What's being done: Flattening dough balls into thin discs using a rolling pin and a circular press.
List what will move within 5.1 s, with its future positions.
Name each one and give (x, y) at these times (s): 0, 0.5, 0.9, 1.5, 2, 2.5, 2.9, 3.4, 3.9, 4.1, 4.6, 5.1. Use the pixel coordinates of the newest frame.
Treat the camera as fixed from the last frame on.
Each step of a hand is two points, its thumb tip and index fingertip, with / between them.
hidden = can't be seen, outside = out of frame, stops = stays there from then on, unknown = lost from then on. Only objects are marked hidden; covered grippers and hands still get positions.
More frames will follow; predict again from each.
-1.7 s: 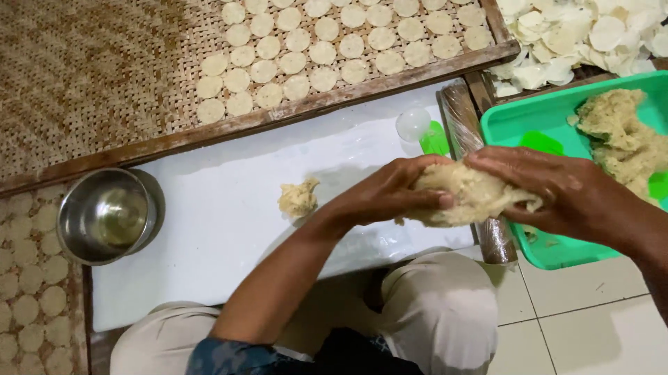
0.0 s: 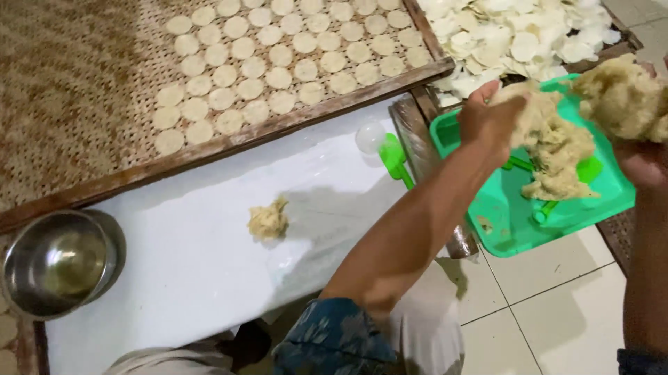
large dough lump: (624, 98) (402, 159) (212, 224) (208, 267) (201, 277) (194, 288) (229, 268) (261, 250) (346, 214) (292, 218) (289, 257) (261, 247)
left hand: (521, 100)/(497, 86) (390, 118)/(388, 97) (233, 212)/(232, 188) (262, 288)/(248, 253) (237, 306)/(232, 276) (118, 260)/(131, 229) (160, 266)/(148, 230) (182, 238)/(198, 220) (170, 260)/(204, 224) (200, 257)/(214, 240) (223, 249)/(228, 239) (261, 246)/(243, 227)
right hand: outside/(664, 64) (433, 165)/(440, 93) (275, 184)/(269, 128) (9, 326)/(8, 320) outside (39, 218)/(59, 243) (182, 273)/(181, 246) (251, 283)/(235, 239) (330, 235)/(331, 204) (278, 237)/(275, 201) (287, 283)/(265, 228) (258, 269)/(239, 231)

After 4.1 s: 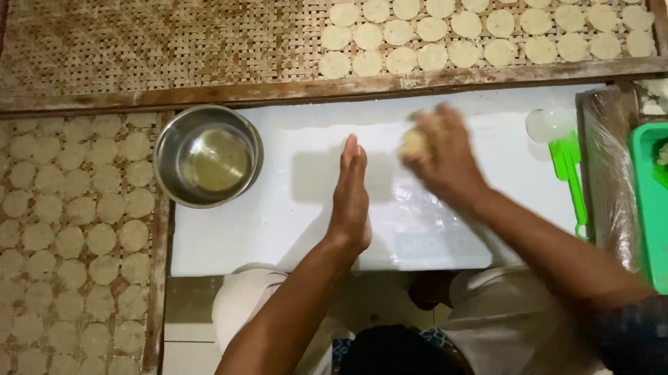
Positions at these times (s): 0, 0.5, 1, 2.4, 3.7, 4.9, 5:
large dough lump: (420, 143) (400, 183) (387, 163) (389, 177) (403, 192) (388, 163) (392, 163)
left hand: (355, 150)/(350, 139) (378, 149)/(360, 143) (416, 159)/(375, 136) (351, 137)/(398, 137) (420, 225)/(407, 157) (346, 148)/(359, 139) (350, 150)/(365, 138)
right hand: (406, 158)/(415, 119) (396, 207)/(392, 145) (383, 183)/(379, 138) (400, 130)/(387, 144) (383, 179)/(382, 168) (375, 153)/(373, 136) (383, 144)/(378, 141)

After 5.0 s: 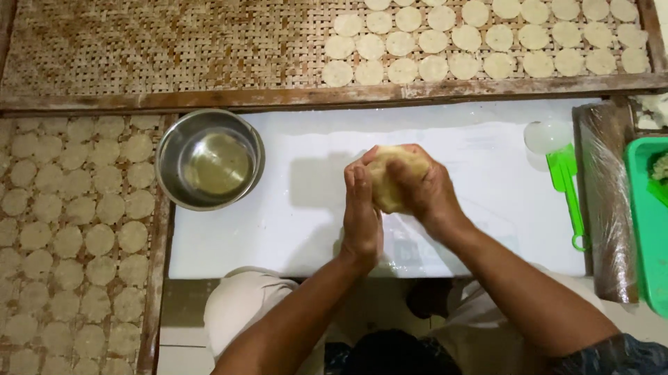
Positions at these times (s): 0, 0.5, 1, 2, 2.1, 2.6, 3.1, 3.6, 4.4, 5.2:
large dough lump: (395, 177) (372, 162) (386, 172) (392, 179) (391, 184) (407, 199) (406, 176) (416, 193) (398, 250) hidden
left hand: (354, 165)/(369, 152) (361, 151)/(355, 146) (388, 152)/(377, 142) (378, 145)/(378, 122) (383, 151)/(375, 127) (403, 156)/(362, 122) (437, 204)/(410, 166) (427, 193)/(417, 180) (382, 204)/(394, 222) (351, 171)/(363, 157)
right hand: (386, 159)/(382, 155) (406, 148)/(393, 113) (410, 186)/(409, 148) (394, 196)/(398, 142) (395, 205)/(397, 155) (392, 213)/(390, 177) (423, 149)/(409, 159) (438, 160)/(406, 146) (652, 136)/(641, 104) (401, 318)/(380, 320)

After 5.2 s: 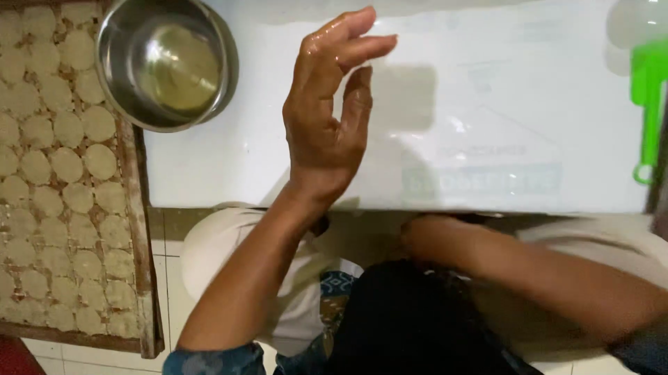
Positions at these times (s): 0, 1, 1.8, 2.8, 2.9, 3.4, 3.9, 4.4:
rough dough lump: outside outside outside outside outside (475, 59) (458, 67) (452, 49)
left hand: (370, 66)/(390, 41) (298, 28)/outside (342, 46)/(339, 13) (422, 64)/(434, 25) (450, 69)/(460, 19) (452, 55)/(445, 25) (451, 79)/(430, 44) (472, 75)/(436, 10)
right hand: (422, 254)/(397, 252) (384, 230)/(364, 228) outside outside outside (540, 68)/outside (495, 127)/(471, 16) (529, 51)/(470, 10)

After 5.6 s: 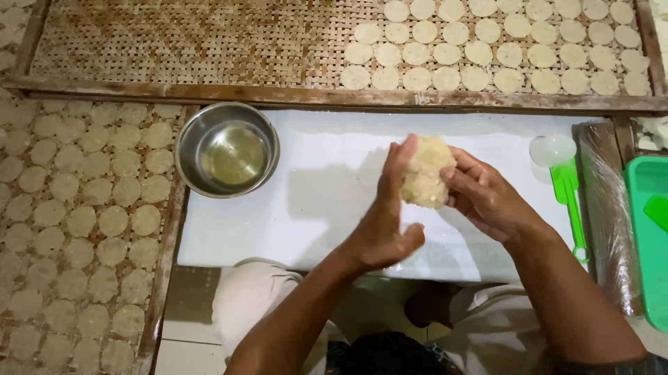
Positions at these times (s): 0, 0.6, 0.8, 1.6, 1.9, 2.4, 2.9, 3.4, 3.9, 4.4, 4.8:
rough dough lump: (426, 172) (432, 167) (405, 180) (411, 209) (410, 213) (407, 219) (396, 206) (401, 226) stops
plastic-wrapped wooden rolling pin: (608, 217) (608, 217) (608, 217) (617, 215) (628, 208) (608, 213) (635, 218) (527, 173) (423, 235) (420, 222) (406, 207)
left hand: (418, 223)/(413, 138) (427, 193)/(391, 145) (421, 183)/(394, 158) (424, 214)/(382, 174) (459, 217)/(440, 163) (425, 179)/(410, 142) (400, 222)/(404, 188) (389, 228)/(381, 194) (401, 208)/(394, 182) (398, 196)/(399, 158) (388, 174)/(383, 132)
right hand: (443, 168)/(429, 146) (451, 177)/(450, 139) (415, 196)/(415, 157) (610, 268)/(644, 227) (612, 262)/(657, 228) (594, 261)/(624, 222) (625, 251)/outside (534, 246)/(551, 185) (448, 256)/(430, 215) (418, 237)/(417, 189) (420, 199)/(408, 176)

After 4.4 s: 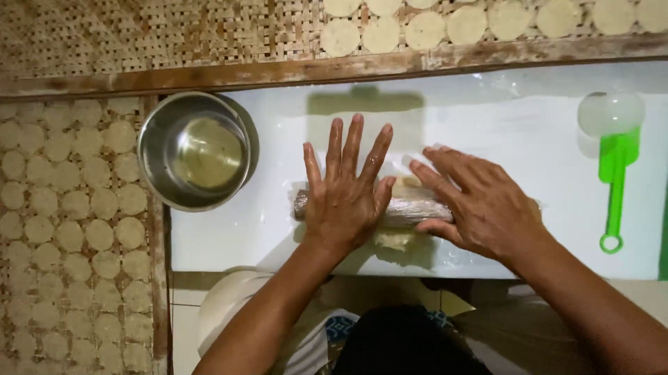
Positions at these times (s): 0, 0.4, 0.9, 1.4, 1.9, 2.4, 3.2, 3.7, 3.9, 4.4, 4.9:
plastic-wrapped wooden rolling pin: (415, 208) (400, 181) (406, 181) (403, 205) (405, 208) (393, 146) (397, 207) (399, 258) (395, 252) (387, 191) (386, 172)
left hand: (389, 176)/(388, 128) (380, 141)/(369, 86) (370, 133)/(370, 71) (366, 183)/(351, 140) (369, 177)/(353, 133) (376, 84)/(363, 41) (383, 194)/(353, 154) (363, 224)/(349, 185) (362, 222)/(351, 181) (351, 160)/(339, 108) (338, 132)/(336, 75)
right hand: (413, 225)/(414, 165) (417, 177)/(406, 141) (437, 138)/(426, 117) (421, 180)/(429, 139) (434, 175)/(430, 143) (416, 95)/(423, 45) (410, 209)/(417, 153) (420, 270)/(413, 225) (409, 261)/(411, 212) (402, 185)/(403, 134) (404, 143)/(404, 99)

